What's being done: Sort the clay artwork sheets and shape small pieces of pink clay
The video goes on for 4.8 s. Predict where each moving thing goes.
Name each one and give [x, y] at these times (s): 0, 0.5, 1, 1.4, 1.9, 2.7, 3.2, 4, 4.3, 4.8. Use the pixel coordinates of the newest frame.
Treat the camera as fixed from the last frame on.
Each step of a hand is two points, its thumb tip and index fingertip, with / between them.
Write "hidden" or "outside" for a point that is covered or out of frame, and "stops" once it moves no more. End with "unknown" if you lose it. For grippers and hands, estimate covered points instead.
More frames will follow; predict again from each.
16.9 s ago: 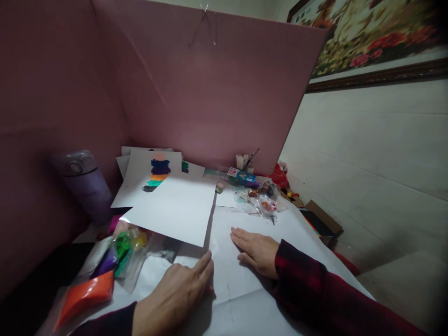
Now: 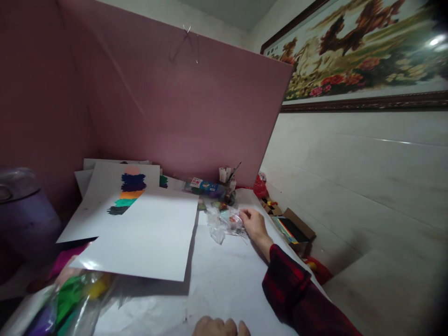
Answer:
crumpled pinkish clear plastic wrapper: hidden [242, 210] [241, 209] [214, 257] [228, 280] [222, 282] [216, 279] [214, 280] [213, 275] [212, 276]
clear plastic bag with orange bit: [234, 221] [234, 221] [234, 221] [234, 221] [235, 223] [241, 245] [230, 286] [228, 295] [226, 288] [223, 291]
right hand: [242, 212]/[241, 214] [246, 214]/[245, 207] [249, 210]/[246, 211] [224, 260]/[218, 262] [234, 218]/[240, 215] [231, 232]/[231, 232] [218, 268]/[215, 259] [219, 276]/[218, 263] [214, 267]/[218, 253] [211, 271]/[220, 252]

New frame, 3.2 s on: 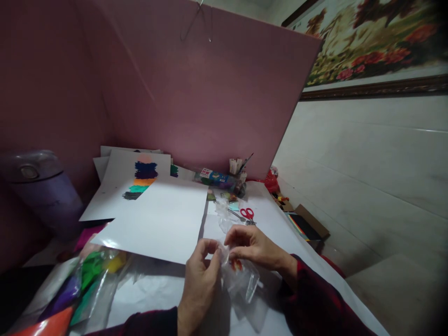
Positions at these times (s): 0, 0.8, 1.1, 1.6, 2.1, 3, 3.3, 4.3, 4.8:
crumpled pinkish clear plastic wrapper: [225, 266] [223, 267] [222, 262] [222, 263] [221, 260] [222, 257] [226, 255] [225, 250] [226, 249]
clear plastic bag with orange bit: [240, 274] [237, 283] [235, 276] [232, 279] [231, 271] [225, 270] [227, 269] hidden hidden
left hand: [222, 248]/[220, 251] [225, 246]/[224, 253] [225, 249]/[226, 246] [225, 250]/[230, 237] [219, 245]/[220, 248] [219, 249]/[211, 253] [228, 246]/[224, 251] [221, 247]/[220, 249] [224, 253]/[220, 256]
right hand: [227, 256]/[225, 247] [228, 264]/[227, 251] [224, 254]/[228, 242] [220, 258]/[229, 241] [223, 245]/[228, 246] [225, 253]/[231, 255] [227, 247]/[233, 249] [228, 248]/[235, 255] [230, 253]/[237, 262]

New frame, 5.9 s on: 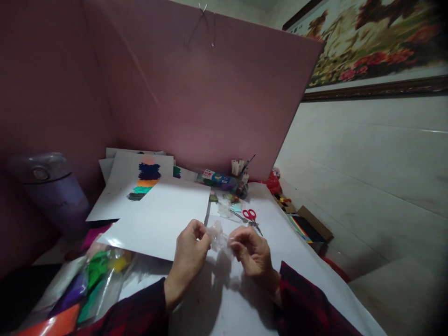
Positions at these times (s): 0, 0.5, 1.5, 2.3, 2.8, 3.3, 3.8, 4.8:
crumpled pinkish clear plastic wrapper: [216, 235] [216, 234] [226, 240] [225, 252] [226, 254] [232, 262] [231, 259] [222, 237]
clear plastic film piece: [224, 207] [224, 207] [224, 207] [224, 207] [224, 207] [223, 206] [232, 196] [238, 215]
left hand: [207, 235]/[205, 238] [213, 233]/[208, 240] [225, 244]/[220, 254] [227, 248]/[221, 261] [226, 249]/[220, 263] [232, 261]/[225, 274] [229, 258]/[224, 270] [221, 235]/[218, 247]
right hand: [236, 241]/[234, 243] [225, 244]/[225, 241] [232, 244]/[233, 244] [221, 254]/[227, 249] [245, 221]/[238, 220] [235, 207]/[226, 206] [240, 191]/[239, 193] [240, 218]/[243, 220]

